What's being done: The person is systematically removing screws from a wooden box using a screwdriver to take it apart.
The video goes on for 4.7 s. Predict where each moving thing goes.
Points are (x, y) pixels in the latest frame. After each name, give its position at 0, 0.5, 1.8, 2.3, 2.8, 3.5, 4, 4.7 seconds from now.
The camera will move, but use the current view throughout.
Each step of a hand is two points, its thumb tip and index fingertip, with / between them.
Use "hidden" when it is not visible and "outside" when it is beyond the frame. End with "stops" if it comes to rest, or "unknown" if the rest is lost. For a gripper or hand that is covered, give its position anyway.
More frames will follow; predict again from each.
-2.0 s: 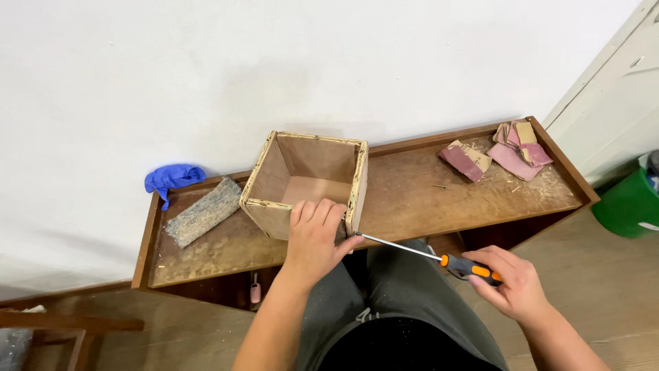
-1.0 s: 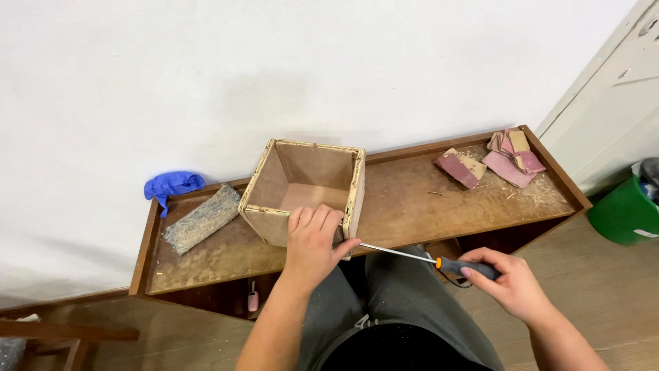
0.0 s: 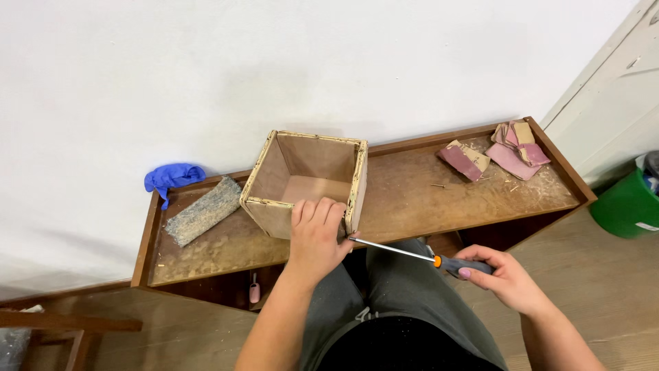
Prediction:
plywood box: (305, 184) (305, 190) (357, 170) (359, 170) (359, 171) (359, 176) stops
black and orange screwdriver: (438, 262) (454, 253) (391, 89) (382, 95) (380, 110) (353, 92) (354, 91) (338, 89)
left hand: (356, 234)/(342, 212) (359, 233)/(339, 213) (341, 193)/(322, 182) (341, 194)/(324, 183) (340, 194)/(324, 183) (340, 171)/(344, 152) (347, 163)/(347, 163) (352, 168)/(343, 174)
right hand: (461, 273)/(454, 268) (478, 267)/(469, 260) (438, 16)/outside (400, 43)/outside (343, 86)/(400, 15) (385, 9)/outside (384, 15)/(350, 16) (365, 21)/(303, 54)

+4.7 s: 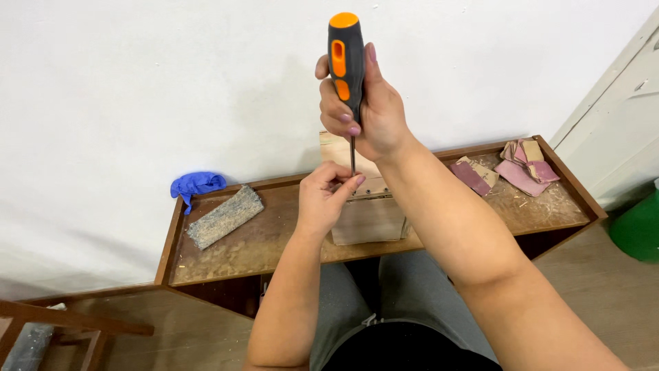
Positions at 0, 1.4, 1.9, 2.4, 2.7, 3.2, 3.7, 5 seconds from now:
left hand: (360, 177)/(352, 184) (363, 182)/(348, 191) (363, 182)/(352, 194) (363, 181)/(346, 195) (364, 183)/(353, 195) (363, 182)/(347, 196) (361, 186)/(364, 193) (360, 185)/(349, 195)
right hand: (373, 48)/(319, 75) (377, 54)/(321, 80) (361, 65)/(349, 51) (369, 54)/(335, 54) (370, 41)/(315, 76) (355, 65)/(345, 59) (357, 78)/(334, 54) (352, 75)/(349, 69)

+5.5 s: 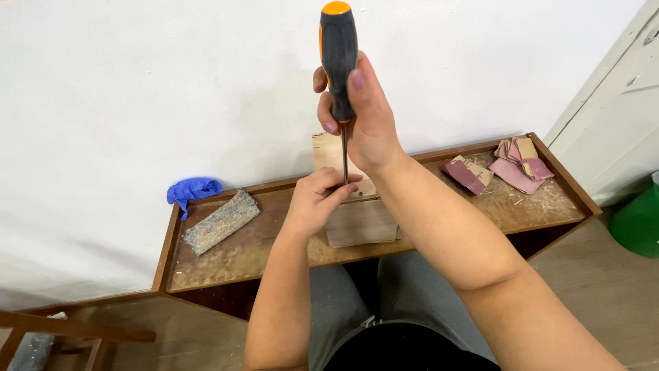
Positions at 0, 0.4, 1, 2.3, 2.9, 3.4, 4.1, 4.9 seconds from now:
black and orange screwdriver: (342, 102) (340, 99) (346, 105) (434, 175) (428, 199) (467, 176) (465, 147) (406, 105)
left hand: (354, 187)/(361, 182) (357, 189)/(347, 194) (355, 192)/(351, 195) (336, 179)/(333, 193) (391, 190)/(382, 196) (358, 191)/(348, 181) (358, 204)/(342, 181) (358, 203)/(343, 184)
right hand: (356, 70)/(322, 70) (359, 63)/(308, 68) (366, 71)/(315, 79) (428, 176)/(412, 167) (411, 209)/(404, 189) (443, 180)/(450, 176) (445, 147)/(453, 134) (397, 91)/(391, 87)

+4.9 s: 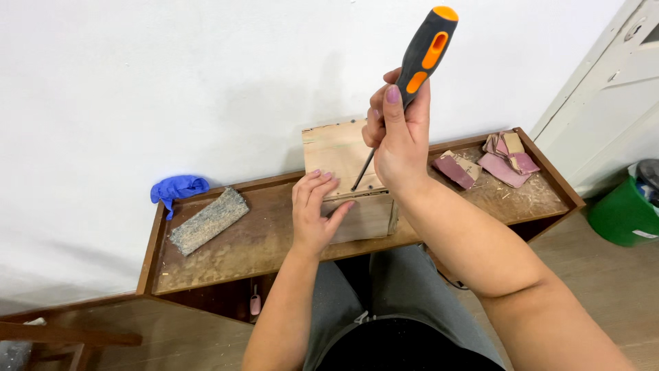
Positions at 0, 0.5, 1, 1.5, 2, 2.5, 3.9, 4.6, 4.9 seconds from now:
black and orange screwdriver: (403, 100) (385, 109) (359, 97) (347, 103) (343, 103) (344, 107) (348, 111) (350, 105) (345, 108)
left hand: (352, 200)/(337, 181) (355, 200)/(336, 180) (355, 201)/(336, 182) (348, 74)/(340, 22) (357, 75)/(319, 1) (358, 67)/(342, 28) (368, 99)/(350, 83) (364, 97)/(348, 77) (359, 99)/(354, 88)
right hand: (394, 86)/(387, 81) (361, 97)/(364, 98) (340, 98)/(354, 109) (329, 114)/(345, 120) (352, 90)/(334, 103) (351, 99)/(327, 104) (360, 106)/(356, 99) (356, 112)/(354, 105) (356, 108)/(337, 106)

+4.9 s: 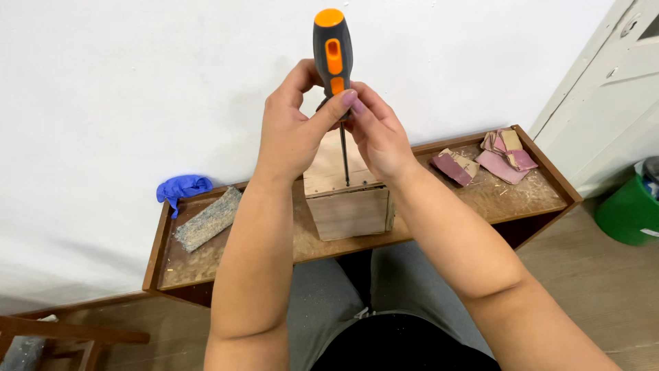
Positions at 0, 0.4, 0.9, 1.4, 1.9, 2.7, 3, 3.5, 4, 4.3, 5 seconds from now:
black and orange screwdriver: (339, 101) (339, 101) (341, 98) (342, 92) (336, 96) (342, 90) (333, 90) (335, 91) (349, 98) (352, 97) (371, 102)
small dark screw: (347, 184) (348, 184) (347, 185) (347, 185) (347, 184) (347, 181) (345, 179) hidden hidden hidden (431, 195)
left hand: (350, 91)/(347, 81) (348, 90)/(350, 76) (348, 89)/(348, 72) (353, 88)/(339, 67) (359, 90)/(334, 80) (356, 94)/(336, 71) (348, 93)/(326, 71) (351, 93)/(329, 71) (369, 100)/(347, 76) (373, 99)/(350, 75) (384, 106)/(366, 92)
right hand: (350, 101)/(333, 100) (352, 99)/(331, 116) (355, 100)/(336, 114) (352, 104)/(337, 106) (341, 116)/(341, 107) (341, 189)/(354, 180) (342, 181)/(355, 181) (407, 150)/(407, 146) (420, 193)/(421, 190) (417, 194)/(419, 188) (398, 125)/(394, 121)

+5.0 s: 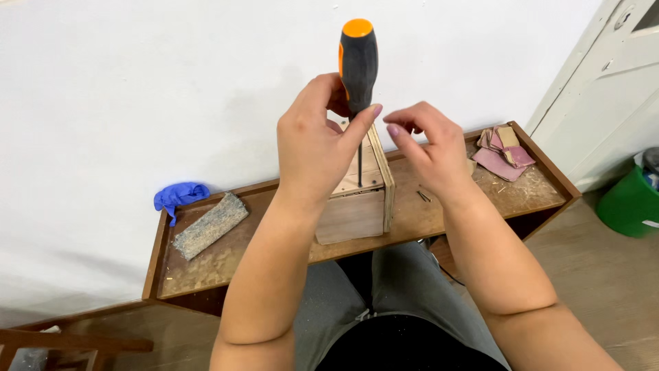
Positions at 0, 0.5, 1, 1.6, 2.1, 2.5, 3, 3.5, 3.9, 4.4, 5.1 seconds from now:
black and orange screwdriver: (359, 105) (370, 113) (362, 104) (372, 99) (353, 104) (348, 108) (354, 103) (354, 104) (356, 106) (362, 106) (390, 94)
left hand: (373, 109)/(354, 95) (371, 118)/(357, 116) (366, 123)/(364, 107) (365, 119)/(367, 108) (356, 116)/(353, 113) (359, 121)/(338, 126) (363, 115)/(355, 105) (357, 113)/(361, 105) (369, 116)/(350, 113) (377, 114)/(350, 115) (396, 109)/(379, 108)
right hand: (389, 126)/(386, 122) (347, 67)/(355, 26) (343, 39)/(341, 27) (361, 15)/(370, 40) (368, 6)/(313, 44) (342, 48)/(326, 36) (344, 48)/(338, 25) (365, 36)/(313, 37) (360, 34)/(341, 20) (340, 46)/(348, 18) (405, 12)/outside

